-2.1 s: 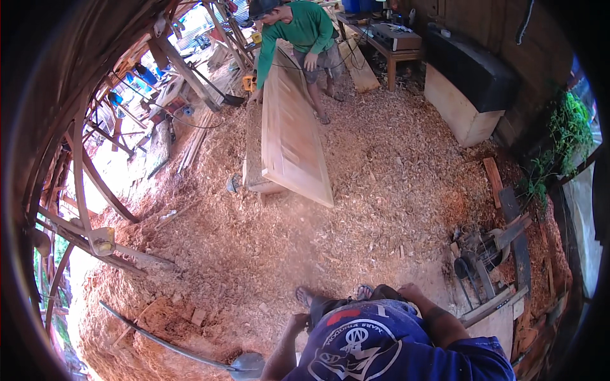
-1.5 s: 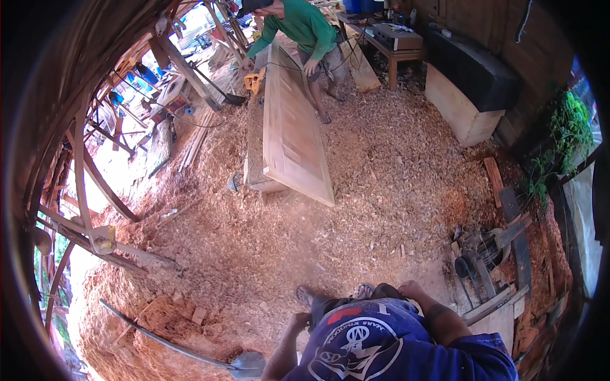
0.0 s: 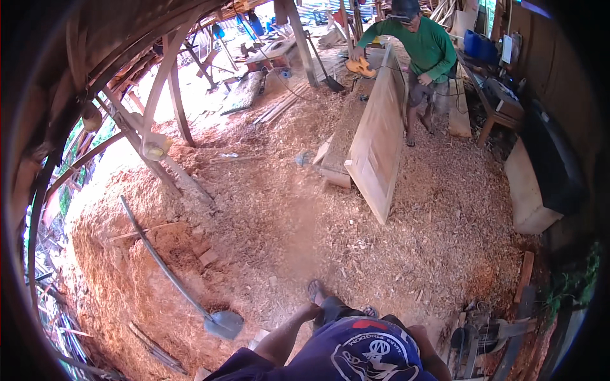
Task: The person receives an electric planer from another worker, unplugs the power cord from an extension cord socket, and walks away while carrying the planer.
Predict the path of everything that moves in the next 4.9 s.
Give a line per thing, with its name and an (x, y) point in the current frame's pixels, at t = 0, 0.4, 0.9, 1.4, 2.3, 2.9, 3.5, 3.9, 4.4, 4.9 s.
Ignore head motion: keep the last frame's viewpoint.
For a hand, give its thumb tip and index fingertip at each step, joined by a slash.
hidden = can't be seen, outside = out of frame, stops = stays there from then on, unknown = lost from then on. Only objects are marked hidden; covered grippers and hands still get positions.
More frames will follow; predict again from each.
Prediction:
left hand: (321, 307)/(319, 309) (318, 309)/(315, 313) (319, 307)/(316, 314) (314, 312)/(312, 317) (278, 338)/(280, 334) (287, 342)/(287, 339) (348, 318)/(346, 320) (376, 338)/(381, 334) (380, 338)/(378, 339) (378, 342)/(375, 344)
right hand: (406, 332)/(406, 329) (406, 326)/(405, 325) (403, 332)/(403, 330) (402, 332)/(401, 331) (374, 360)/(375, 358) (393, 376)/(393, 376) (432, 346)/(431, 343) (474, 313)/(472, 314) (466, 323)/(466, 323) (472, 309)/(469, 312)

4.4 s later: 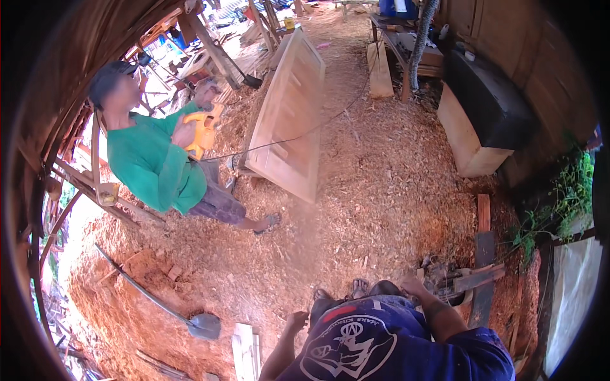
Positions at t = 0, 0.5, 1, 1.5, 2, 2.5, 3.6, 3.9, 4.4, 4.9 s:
right hand: (403, 287)/(403, 287) (401, 273)/(401, 276) (405, 285)/(405, 284) (403, 279)/(403, 281) stops

